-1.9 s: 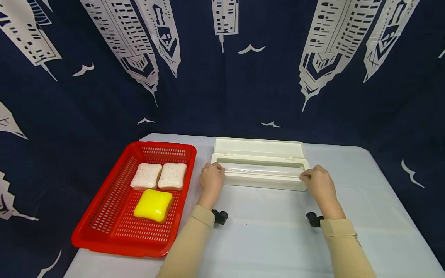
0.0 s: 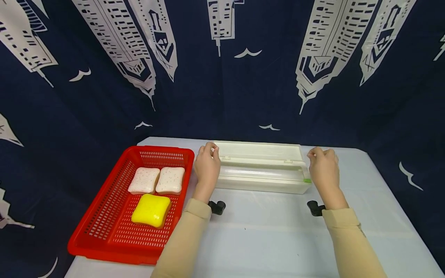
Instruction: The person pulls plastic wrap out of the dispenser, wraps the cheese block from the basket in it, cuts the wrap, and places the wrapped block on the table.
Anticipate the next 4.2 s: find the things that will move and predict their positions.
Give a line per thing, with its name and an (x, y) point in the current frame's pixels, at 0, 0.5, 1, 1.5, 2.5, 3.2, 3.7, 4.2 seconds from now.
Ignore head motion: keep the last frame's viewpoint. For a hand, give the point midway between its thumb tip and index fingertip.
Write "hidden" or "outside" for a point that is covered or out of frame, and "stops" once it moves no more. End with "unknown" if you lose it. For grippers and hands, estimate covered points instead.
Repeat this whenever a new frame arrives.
clear plastic wrap sheet: (263, 163) (262, 168) (260, 176) (259, 186) (260, 167) (262, 152) (263, 144) (266, 136)
left hand: (222, 149) (221, 156) (219, 170) (222, 188) (225, 152) (224, 133) (224, 119) (224, 105)
right hand: (315, 155) (312, 162) (309, 186) (303, 191) (306, 158) (314, 139) (322, 123) (334, 110)

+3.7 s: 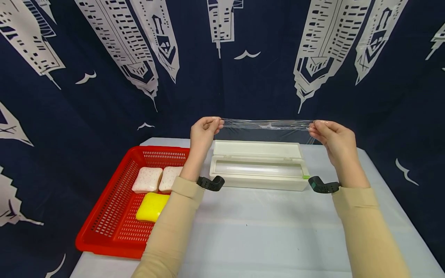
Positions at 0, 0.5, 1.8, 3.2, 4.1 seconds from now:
clear plastic wrap sheet: (263, 142) (265, 134) (264, 171) (260, 235) (258, 231)
left hand: (225, 119) (224, 105) (217, 180) (213, 277) (215, 266)
right hand: (319, 121) (329, 109) (329, 191) unknown

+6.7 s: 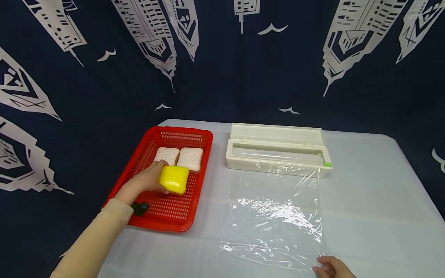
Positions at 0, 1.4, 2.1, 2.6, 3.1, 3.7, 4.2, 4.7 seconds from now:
yellow cheese block: (174, 179) (281, 212) (281, 218) stops
clear plastic wrap sheet: (275, 216) (275, 216) (275, 216) (275, 216) (275, 217) (277, 215) (277, 209) (276, 206)
left hand: (174, 179) (279, 210) (278, 216) (269, 218) (236, 257) (236, 240) (239, 216) (240, 210)
right hand: (321, 265) (324, 266) (323, 266) (324, 266) (325, 263) (332, 263) (330, 243) (323, 227)

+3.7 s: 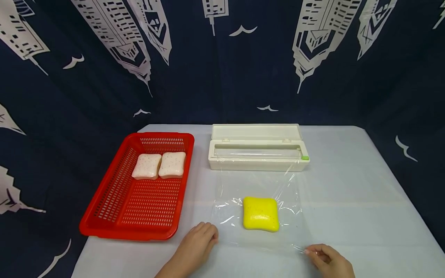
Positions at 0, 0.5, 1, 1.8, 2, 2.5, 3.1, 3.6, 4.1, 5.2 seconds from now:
yellow cheese block: (261, 214) (261, 214) (261, 214) (261, 214) (261, 214) (261, 214) (260, 213) (261, 199) (260, 187) (258, 179)
clear plastic wrap sheet: (259, 211) (259, 205) (259, 203) (259, 203) (259, 203) (258, 202) (259, 202) (260, 193) (260, 184) (260, 179)
left hand: (220, 240) (222, 216) (224, 209) (225, 214) (226, 213) (250, 231) (252, 228) (248, 206) (249, 185) (245, 174)
right hand: (312, 251) (309, 233) (303, 218) (301, 222) (302, 220) (281, 232) (280, 227) (283, 204) (282, 185) (283, 172)

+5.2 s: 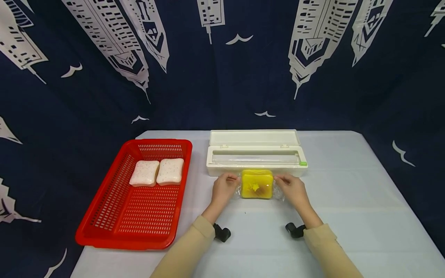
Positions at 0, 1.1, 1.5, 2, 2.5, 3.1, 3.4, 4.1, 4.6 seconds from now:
green slide cutter: (303, 164) (303, 164) (303, 164) (303, 164) (299, 164) (268, 163) (245, 163) (229, 164) (216, 164)
left hand: (244, 179) (285, 166) (294, 164) (303, 163) (302, 164) (269, 166) (247, 164) (231, 164) (219, 165)
right hand: (281, 177) (293, 164) (294, 164) (298, 165) (298, 167) (295, 165) stops

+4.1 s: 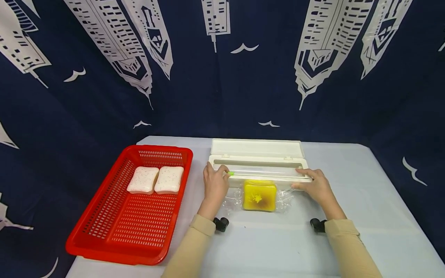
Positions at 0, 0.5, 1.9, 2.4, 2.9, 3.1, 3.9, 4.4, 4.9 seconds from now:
green slide cutter: (231, 174) (218, 173) (211, 172) stops
left hand: (233, 173) (220, 173) (229, 183) (233, 197) (237, 203) (240, 205) (243, 184) (257, 184) (245, 189)
right hand: (300, 177) (299, 176) (298, 192) (298, 194) (296, 197) (292, 202) (282, 184) (273, 186) (283, 191)

